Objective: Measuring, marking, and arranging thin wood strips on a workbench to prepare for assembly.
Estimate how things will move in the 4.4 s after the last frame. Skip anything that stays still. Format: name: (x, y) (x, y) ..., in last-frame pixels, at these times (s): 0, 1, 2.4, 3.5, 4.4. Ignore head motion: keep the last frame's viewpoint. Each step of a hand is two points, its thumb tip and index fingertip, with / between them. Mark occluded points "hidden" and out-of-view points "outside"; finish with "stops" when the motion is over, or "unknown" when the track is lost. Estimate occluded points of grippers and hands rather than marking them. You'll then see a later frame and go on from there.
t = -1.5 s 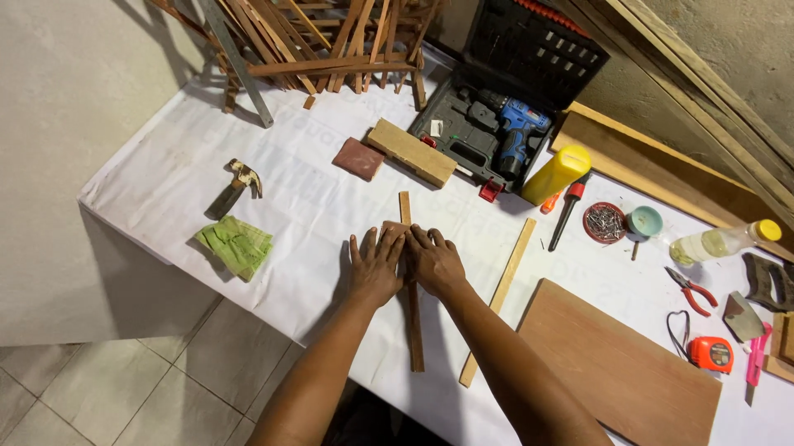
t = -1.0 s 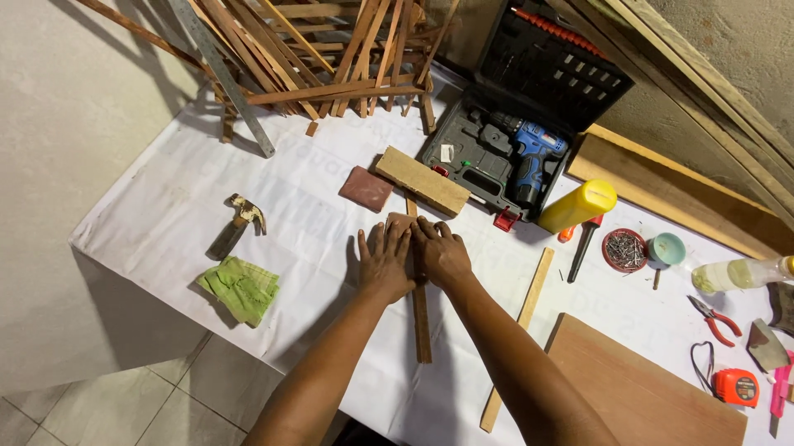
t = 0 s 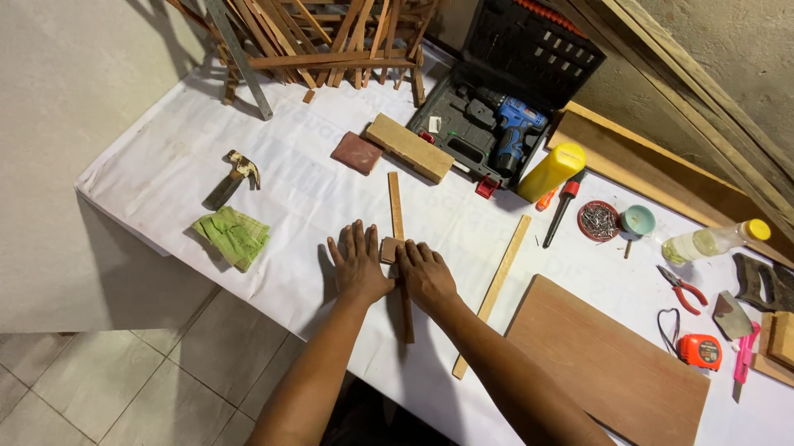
thin brown wood strip: (401, 258) (403, 254) (402, 261) (405, 258) (400, 240)
small brown sanding block: (397, 251) (398, 234) (394, 214) (394, 206) (400, 249)
left hand: (398, 278)/(370, 225) (405, 276)/(367, 230) (409, 291)/(375, 227) (404, 254)/(381, 196) (405, 290)/(377, 235)
right hand: (406, 271)/(402, 244) (412, 261)/(405, 228) (406, 236)/(402, 208) (407, 229)/(401, 203) (410, 272)/(406, 243)

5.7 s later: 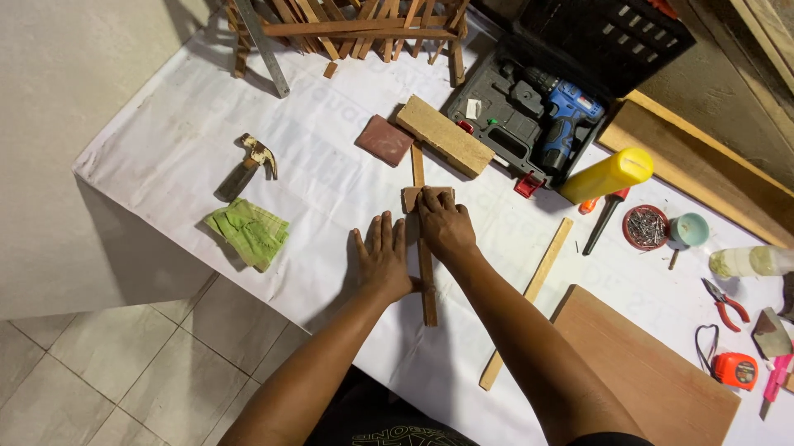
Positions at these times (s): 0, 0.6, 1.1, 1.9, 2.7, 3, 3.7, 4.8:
thin brown wood strip: (423, 238) (422, 234) (422, 236) (424, 243) (424, 244) (426, 248) (426, 307) (432, 306)
small brown sanding block: (426, 198) (433, 276) (425, 201) (435, 273) (430, 211) (422, 176) (415, 236) (422, 244)
left hand: (434, 289)/(397, 219) (425, 310)/(396, 243) (429, 308)/(408, 240) (421, 317)/(417, 262) (410, 218)/(412, 194) (405, 206)/(409, 182) (420, 284)/(411, 241) (419, 282)/(388, 226)
right hand: (427, 221)/(424, 194) (432, 304)/(428, 270) (424, 227)/(421, 196) (433, 314)/(430, 272) (426, 235)/(418, 208) (421, 198)/(419, 172) (422, 279)/(422, 233) (435, 278)/(430, 241)

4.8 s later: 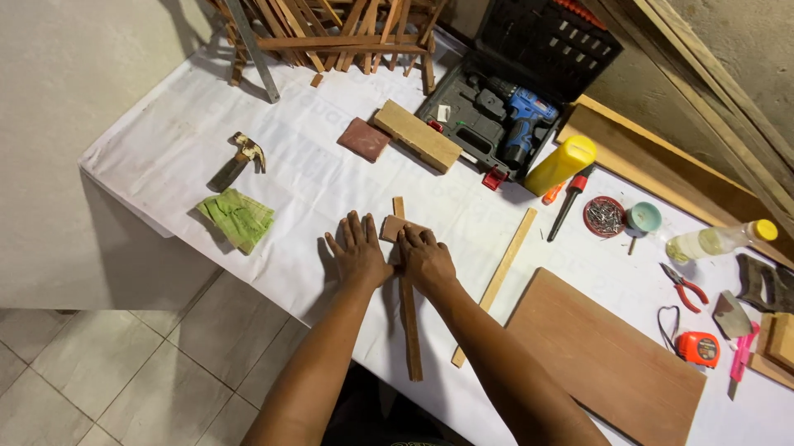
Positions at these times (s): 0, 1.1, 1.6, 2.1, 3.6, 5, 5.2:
thin brown wood strip: (407, 290) (419, 215) (399, 229) (399, 231) (405, 228) (403, 224) (399, 222)
small brown sanding block: (397, 230) (418, 207) (432, 222) (392, 223) (387, 223) (397, 216) (437, 210)
left hand: (394, 267)/(365, 214) (400, 236)/(400, 221) (371, 246)/(372, 232) (376, 239)/(378, 227) (374, 234)/(374, 228) (373, 230)/(370, 225) (367, 229)/(365, 224)
right hand: (409, 263)/(404, 228) (413, 230)/(419, 206) (431, 245)/(434, 218) (388, 246)/(391, 217) (381, 248)/(384, 217) (395, 239)/(395, 209) (430, 231)/(432, 206)

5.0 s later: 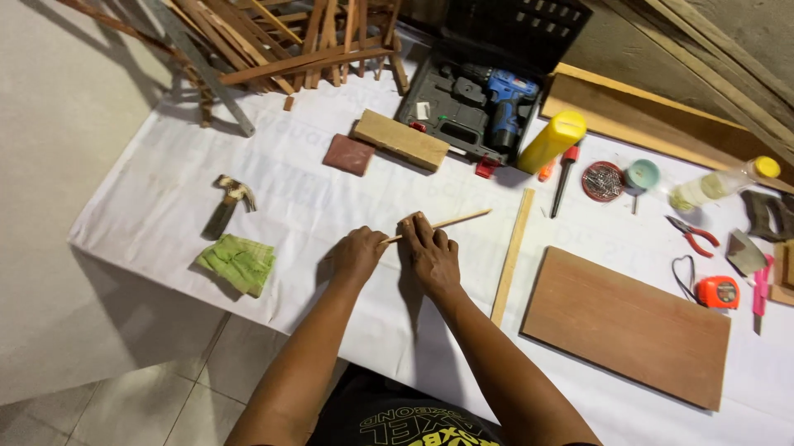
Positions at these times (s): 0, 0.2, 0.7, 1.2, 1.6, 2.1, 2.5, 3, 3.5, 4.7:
thin brown wood strip: (417, 233) (412, 232) (415, 230) (399, 227) (406, 223) (402, 226) (412, 229) (409, 228) (395, 223) (395, 220)
small brown sanding block: (409, 227) (448, 212) (413, 224) (391, 224) (401, 216) (406, 222) (356, 217) (363, 216) (399, 221) (402, 220)
left hand: (388, 244)/(384, 239) (382, 245)/(379, 240) (387, 242)/(383, 238) (375, 226)/(377, 222) (403, 245)/(402, 218) (417, 252)/(412, 221) (366, 242)/(360, 213) (385, 250)/(367, 213) (414, 260)/(404, 219) (417, 261)/(407, 218)
right hand: (412, 250)/(407, 220) (445, 235)/(442, 209) (414, 244)/(411, 215) (397, 233)/(396, 215) (409, 234)/(404, 222) (430, 238)/(423, 224) (430, 237)/(432, 227) (429, 234)/(429, 227) (419, 231)/(419, 222) (419, 229)/(418, 220)

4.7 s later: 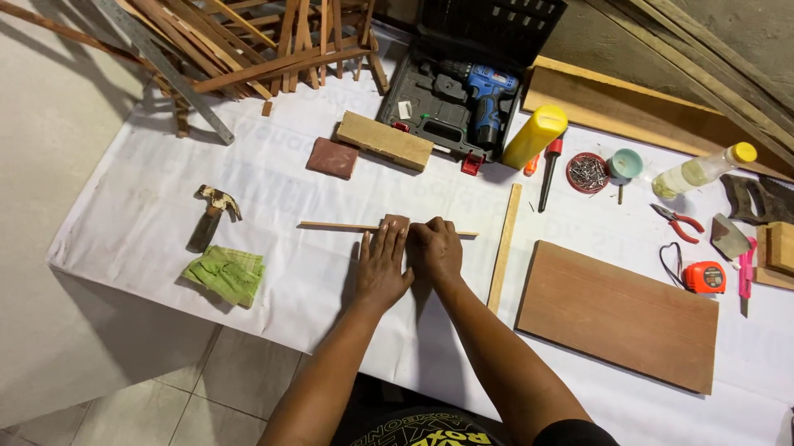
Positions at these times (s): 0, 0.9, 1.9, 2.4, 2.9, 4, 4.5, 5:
thin brown wood strip: (387, 229) (402, 234) (415, 235) (392, 226) (408, 233) (398, 232) (407, 234) (404, 237)
small brown sanding block: (395, 228) (376, 229) (338, 225) (399, 226) (346, 227) (377, 226) (337, 226) (398, 232)
left hand: (412, 269)/(400, 226) (402, 270)/(382, 230) (364, 260)/(343, 223) (417, 267)/(407, 225) (368, 264)/(350, 225) (397, 267)/(381, 223) (364, 266)/(342, 225) (422, 277)/(405, 232)
right hand: (413, 237)/(411, 227) (426, 239)/(425, 230) (434, 241)/(434, 230) (416, 236)/(415, 225) (427, 238)/(427, 229) (419, 237)/(419, 230) (426, 239)/(427, 230) (426, 242)/(428, 238)

